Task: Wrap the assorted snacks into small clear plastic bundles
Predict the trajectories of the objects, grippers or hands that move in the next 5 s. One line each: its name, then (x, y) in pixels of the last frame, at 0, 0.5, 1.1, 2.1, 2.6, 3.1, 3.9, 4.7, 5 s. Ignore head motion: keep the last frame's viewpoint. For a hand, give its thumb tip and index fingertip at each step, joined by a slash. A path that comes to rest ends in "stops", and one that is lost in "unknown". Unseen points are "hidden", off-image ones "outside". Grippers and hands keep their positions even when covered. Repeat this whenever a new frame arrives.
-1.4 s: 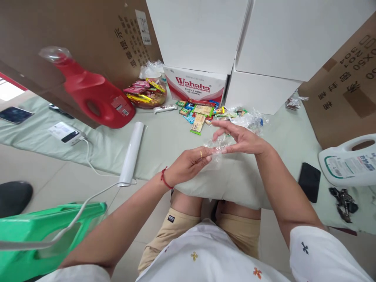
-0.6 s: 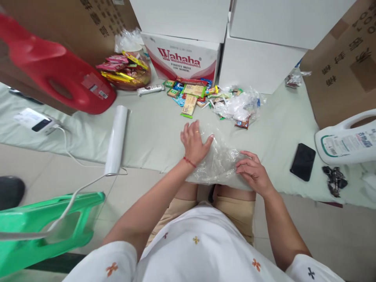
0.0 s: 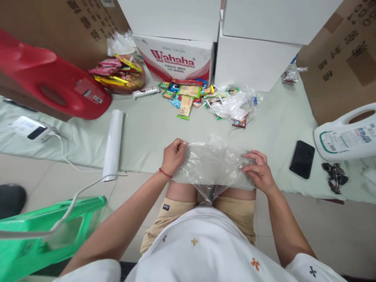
clear plastic wrap sheet: (214, 164) (212, 162) (217, 162) (214, 160) (207, 156) stops
red-brown snack packet: (239, 122) (239, 122) (239, 122) (235, 122) (262, 123) (278, 115) (206, 150) stops
brown and white snack packet: hidden hidden hidden hidden (211, 101) (211, 101) (212, 101) (207, 146) (206, 148)
clear plastic wrap sheet: hidden hidden hidden (230, 111) (240, 128) (237, 125) stops
left hand: (184, 143)/(184, 149) (190, 141)/(187, 141) (183, 141)/(181, 142) (195, 144)/(198, 135) (195, 144)/(198, 135) (194, 143)/(198, 134) (193, 142)/(196, 132) (194, 141)/(193, 129) (193, 141)/(193, 129)
right hand: (246, 168)/(243, 172) (248, 144)/(244, 150) (248, 141)/(242, 144) (233, 121)/(246, 114) (257, 123)/(263, 114) (278, 110)/(280, 105) (216, 108)/(211, 101) (211, 151)/(204, 142) (207, 157)/(202, 142)

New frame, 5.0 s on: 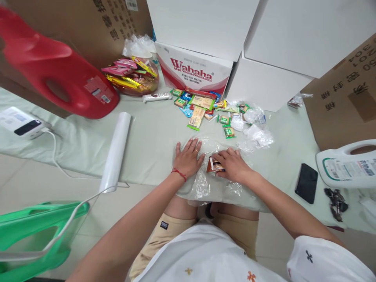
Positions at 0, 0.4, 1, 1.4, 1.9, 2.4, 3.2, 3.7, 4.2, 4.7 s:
clear plastic wrap sheet: (219, 172) (219, 172) (219, 172) (219, 172) (229, 173) (222, 178) (224, 169) (218, 168) (229, 166) (228, 163)
red-brown snack packet: (214, 166) (214, 166) (214, 166) (214, 166) (214, 166) (220, 167) (220, 168) (213, 167) (225, 166) (226, 164)
brown and white snack packet: (217, 164) (221, 165) (221, 165) (221, 165) (221, 165) (223, 168) (221, 168) (213, 167) (225, 165) (225, 162)
small green cracker packet: (229, 132) (227, 131) (236, 134) (267, 165) stops
left hand: (204, 155)/(204, 142) (201, 153)/(201, 140) (199, 152)/(200, 142) (195, 140)/(195, 131) (199, 150)/(204, 149) (197, 183)/(209, 182) (202, 167)/(201, 164) (204, 165)/(202, 166) (218, 166)/(225, 160) (217, 164)/(214, 148)
right hand: (217, 173)/(213, 157) (224, 134)/(230, 129) (240, 141)/(241, 135) (265, 164)/(265, 159) (220, 153)/(212, 145) (246, 178)/(240, 179) (242, 159)/(242, 162) (216, 169)/(215, 161) (240, 163)/(243, 158) (236, 164)/(238, 166)

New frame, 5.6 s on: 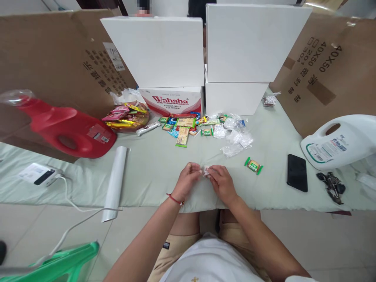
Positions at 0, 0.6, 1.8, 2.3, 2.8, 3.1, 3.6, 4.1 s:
clear plastic wrap sheet: (205, 171) (246, 181) (261, 107) stops
red-brown snack packet: (229, 176) (246, 182) (261, 108) stops
brown and white snack packet: (230, 176) (246, 183) hidden hidden hidden hidden hidden hidden
clear plastic wrap sheet: (231, 150) (231, 150) (231, 150) (230, 149) (215, 171) (224, 172) (219, 182) (223, 180)
left hand: (203, 172)/(200, 166) (218, 180)/(220, 180) (196, 195)/(199, 195) (188, 205)/(191, 205) (210, 180)/(208, 181) (200, 179)/(197, 182) (216, 180)/(215, 177) (206, 175)/(210, 177)
right hand: (209, 176)/(203, 170) (250, 184)/(246, 177) (252, 169)/(252, 161) (229, 150)/(231, 148) (219, 180)/(213, 179) (231, 176)/(230, 174) (237, 181)/(241, 182) (225, 173)/(224, 176)

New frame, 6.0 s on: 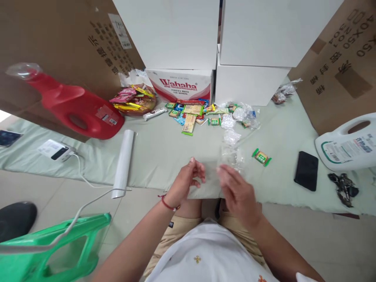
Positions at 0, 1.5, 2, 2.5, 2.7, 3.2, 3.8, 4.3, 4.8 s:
clear plastic wrap sheet: (226, 162) (201, 177) (213, 177) (214, 176) (210, 175) (215, 177) (206, 180) (206, 180) (199, 171)
left hand: (194, 155)/(199, 166) (180, 169)/(173, 163) (191, 164)/(190, 165) (188, 161)/(187, 167) (177, 156)/(176, 162) (188, 163)/(182, 177) (174, 162)/(172, 170) (207, 163)/(210, 159) (199, 160)/(200, 151)
right hand: (232, 177)/(229, 166) (227, 161)/(227, 169) (238, 159)/(237, 166) (239, 159)/(239, 166) (240, 158)/(241, 166) (240, 159)/(240, 165) (237, 160)/(237, 165) (224, 152)/(225, 159) (217, 192)/(213, 180)

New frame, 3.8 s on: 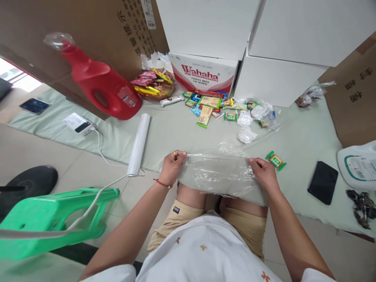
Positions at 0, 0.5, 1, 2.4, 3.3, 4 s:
clear plastic wrap sheet: (218, 174) (217, 174) (210, 164) stops
left hand: (186, 152)/(183, 159) (219, 158)/(222, 154) (210, 153)/(212, 144) (199, 155)/(201, 144) stops
right hand: (250, 159)/(248, 164) (237, 149)/(237, 156) (226, 187)/(223, 175) unknown

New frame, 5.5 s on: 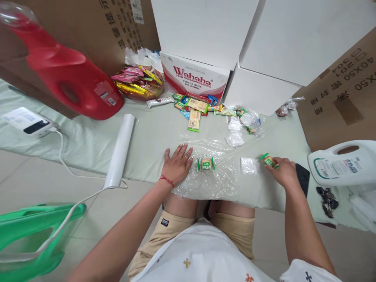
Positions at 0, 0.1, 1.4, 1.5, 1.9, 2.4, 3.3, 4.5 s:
small green cracker packet: (270, 161) (251, 155) (201, 163) (201, 163) (201, 163) (201, 163) (201, 163) hidden
clear plastic wrap sheet: (209, 168) (209, 168) (209, 168) (209, 168) (209, 168) (209, 168) (203, 170) (206, 179)
white and blue snack packet: hidden hidden (236, 121) (236, 122) (232, 120) (214, 162) (207, 164) (208, 165)
left hand: (191, 159)/(193, 148) (191, 158)/(193, 148) (190, 158)/(192, 148) (189, 158)/(192, 147) (189, 157)/(191, 146) (178, 155)/(181, 146) (174, 154)/(177, 148) (178, 184)/(184, 184)
right hand: (263, 164)/(266, 159) (246, 163)/(246, 155) (241, 128)/(244, 123) (239, 125)/(240, 120) (232, 125)/(230, 117) (214, 171)/(204, 156) (213, 152)/(210, 140) (228, 174)/(214, 171)

